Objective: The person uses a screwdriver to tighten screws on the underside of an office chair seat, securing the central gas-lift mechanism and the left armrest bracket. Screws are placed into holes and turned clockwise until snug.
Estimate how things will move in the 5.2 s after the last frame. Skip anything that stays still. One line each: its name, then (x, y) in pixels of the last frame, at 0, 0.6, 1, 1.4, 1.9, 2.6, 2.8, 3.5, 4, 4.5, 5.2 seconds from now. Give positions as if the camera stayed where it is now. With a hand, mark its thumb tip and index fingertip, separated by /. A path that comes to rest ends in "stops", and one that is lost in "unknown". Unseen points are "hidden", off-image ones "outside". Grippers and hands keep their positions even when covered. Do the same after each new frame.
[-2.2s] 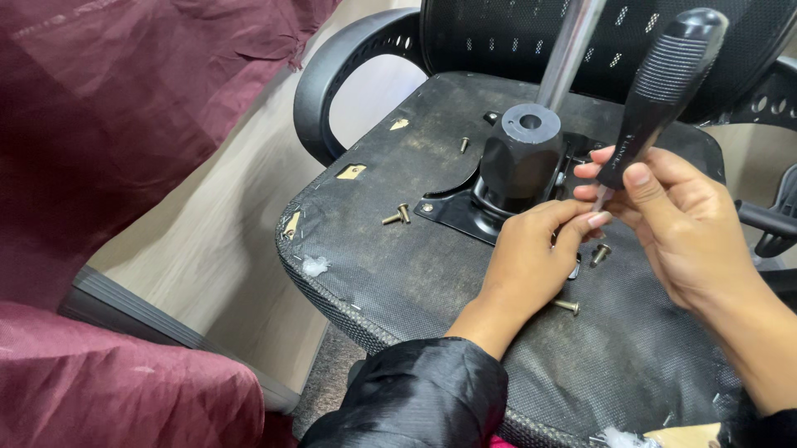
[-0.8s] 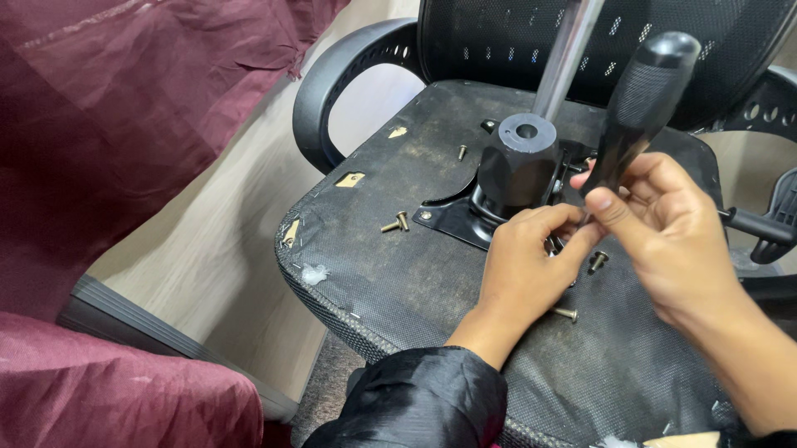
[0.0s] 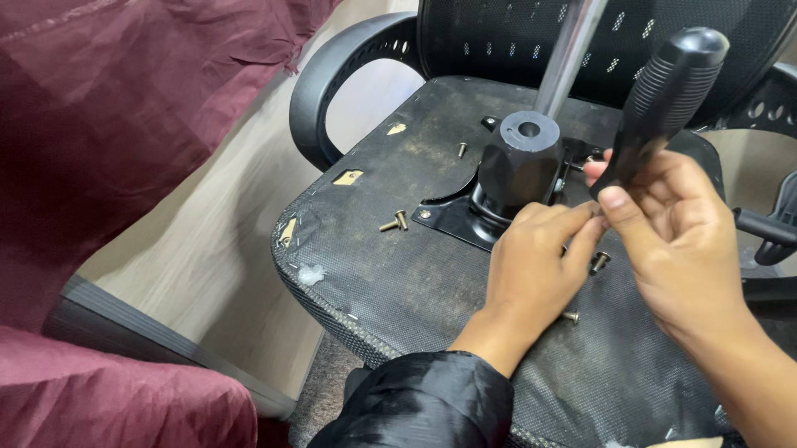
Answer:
black-handled screwdriver: (649, 122) (661, 126) (659, 130) (658, 127) (676, 140) (633, 140) (632, 135) (686, 135) (675, 128) (641, 127) (684, 131)
left hand: (603, 222)/(600, 210) (607, 227)/(600, 218) (601, 225)/(595, 225) (608, 222)/(608, 204) (606, 229)/(609, 225) (604, 225)/(595, 216) (595, 224)/(593, 215) (611, 226)/(611, 219) (608, 222)/(609, 231) (596, 219)/(597, 228) (604, 227)/(598, 220)
right hand: (611, 194)/(618, 166) (624, 195)/(613, 160) (597, 194)/(617, 168) (619, 186)/(609, 158) (627, 193)/(613, 144) (586, 213)/(605, 164) (583, 208)/(595, 159) (614, 199)/(634, 171) (616, 192)/(617, 159) (628, 188)/(604, 162) (607, 198)/(634, 162)

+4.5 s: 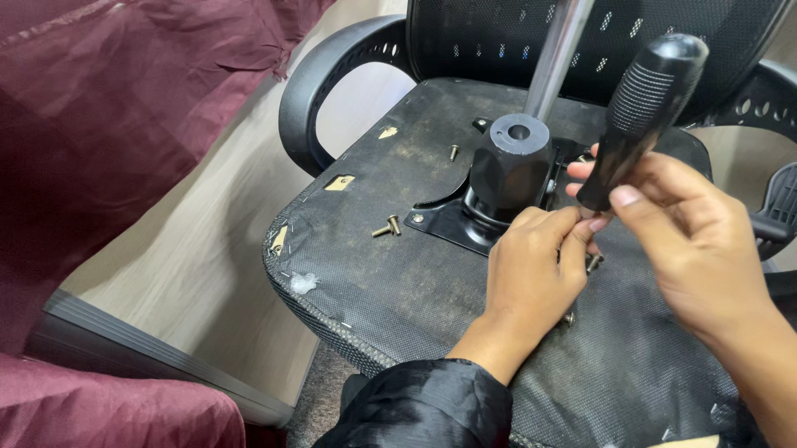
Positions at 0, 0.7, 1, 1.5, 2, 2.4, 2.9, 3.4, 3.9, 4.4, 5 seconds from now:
black-handled screwdriver: (631, 129) (674, 133) (652, 128) (663, 131) (658, 125) (671, 132) (672, 134) (675, 129) (660, 125) (671, 128) (662, 132)
left hand: (588, 222)/(590, 231) (596, 230)/(590, 223) (596, 227)/(585, 227) (600, 232)/(591, 223) (592, 229)/(593, 225) (603, 233)/(586, 231) (601, 231)/(592, 228) (607, 233)/(589, 234) (596, 229)/(591, 226) (604, 233)/(582, 232) (597, 235)/(582, 239)
right hand: (620, 191)/(595, 165) (599, 201)/(625, 165) (627, 185)/(604, 154) (605, 198)/(636, 173) (606, 194)/(607, 164) (597, 197)/(635, 173) (632, 185)/(615, 170) (616, 189)/(609, 163) (604, 198)/(613, 170) (611, 194)/(620, 165) (602, 203)/(621, 173)

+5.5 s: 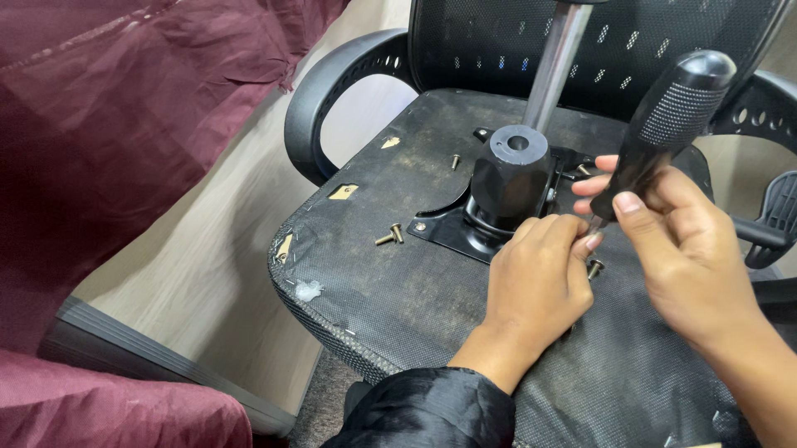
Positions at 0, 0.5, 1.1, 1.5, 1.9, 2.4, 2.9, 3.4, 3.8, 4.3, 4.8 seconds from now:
black-handled screwdriver: (650, 144) (656, 142) (650, 143) (649, 138) (652, 142) (659, 142) (653, 130) (640, 131) (650, 134) (631, 134) (624, 134)
right hand: (622, 196)/(601, 166) (611, 202)/(612, 174) (617, 204)/(607, 159) (603, 204)/(620, 171) (610, 192)/(603, 177) (616, 179)/(589, 164) (603, 158)/(593, 167) (607, 137)/(600, 172) (603, 125)/(632, 182) (586, 184)/(581, 167) (591, 191)/(587, 171)

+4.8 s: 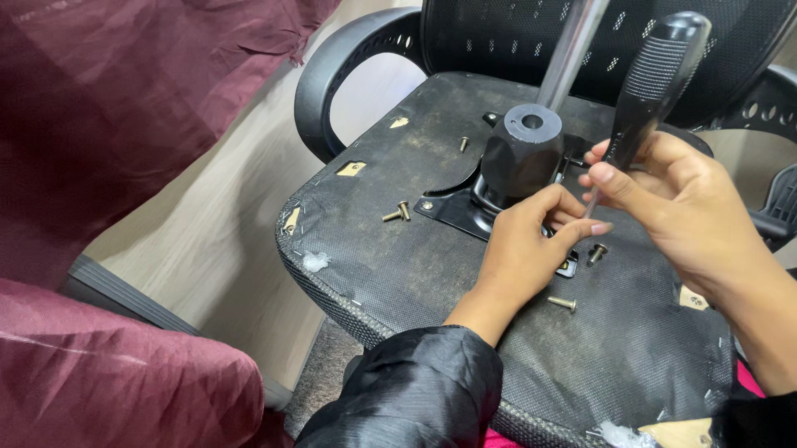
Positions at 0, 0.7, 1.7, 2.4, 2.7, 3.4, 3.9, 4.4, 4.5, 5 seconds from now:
black-handled screwdriver: (636, 115) (643, 114) (642, 112) (653, 116) (638, 115) (643, 116) (648, 112) (663, 117) (669, 119) (649, 112)
left hand: (602, 226)/(582, 225) (598, 228)/(588, 220) (594, 224)/(597, 213) (601, 237)/(583, 232) (598, 228)/(598, 230) (604, 233)/(586, 235) (597, 226)/(592, 210) (604, 235)/(589, 228) (605, 239)/(587, 231) (606, 230)/(590, 219)
right hand: (601, 171)/(597, 153) (602, 181)/(601, 149) (607, 174)/(609, 155) (602, 180)/(611, 146) (607, 179)/(603, 146) (609, 181)/(600, 150) (611, 172)/(619, 137) (595, 177)/(600, 160) (595, 181)/(599, 163) (612, 173)/(619, 144)

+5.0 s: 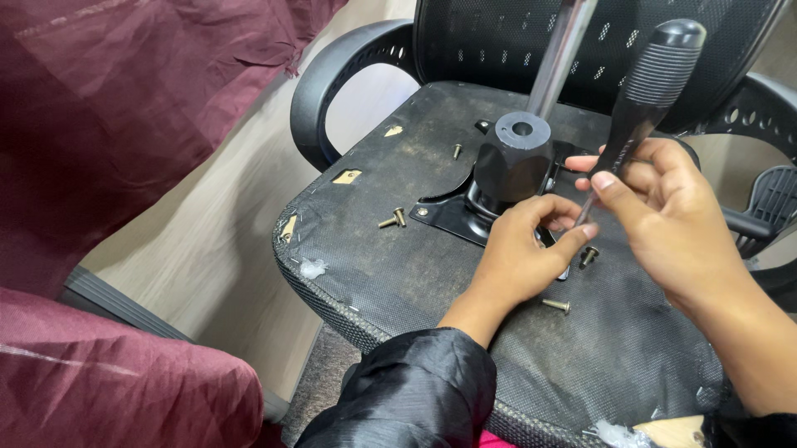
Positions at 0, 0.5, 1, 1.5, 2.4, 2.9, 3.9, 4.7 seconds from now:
black-handled screwdriver: (635, 117) (656, 120) (637, 117) (626, 121) (645, 119) (619, 111) (642, 113) (641, 116)
left hand: (597, 232)/(581, 221) (595, 237)/(574, 234) (590, 228)/(585, 217) (591, 238)/(573, 234) (598, 234)/(579, 231) (586, 220)/(585, 214) (586, 226)/(588, 221) (591, 229)/(579, 220)
right hand: (601, 176)/(608, 149) (597, 172)/(600, 156) (600, 172)/(593, 153) (597, 171)/(592, 149) (591, 181)/(600, 154) (591, 179)/(590, 151) (600, 161)/(589, 153) (620, 161)/(602, 156)

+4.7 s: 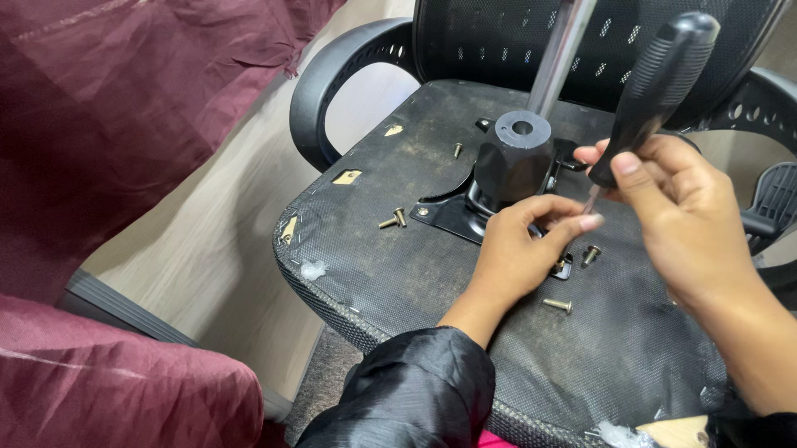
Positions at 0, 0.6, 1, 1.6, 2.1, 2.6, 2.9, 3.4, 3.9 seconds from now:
black-handled screwdriver: (643, 112) (641, 111) (648, 106) (640, 116) (653, 120) (620, 121) (613, 118) (601, 107) (667, 131)
left hand: (592, 227)/(579, 218) (591, 230)/(579, 223) (597, 231)/(593, 217) (599, 240)/(583, 233) (598, 240)/(585, 226) (589, 238)/(572, 236) (592, 238)/(576, 226) (596, 236)/(588, 223) (599, 243)/(596, 232)
right hand: (621, 158)/(603, 153) (609, 162)/(606, 143) (623, 154)/(598, 148) (596, 176)/(591, 146) (576, 185)/(615, 173) (580, 181)/(584, 154) (593, 175)/(590, 157) (584, 166)/(575, 149) (597, 169)/(608, 147)

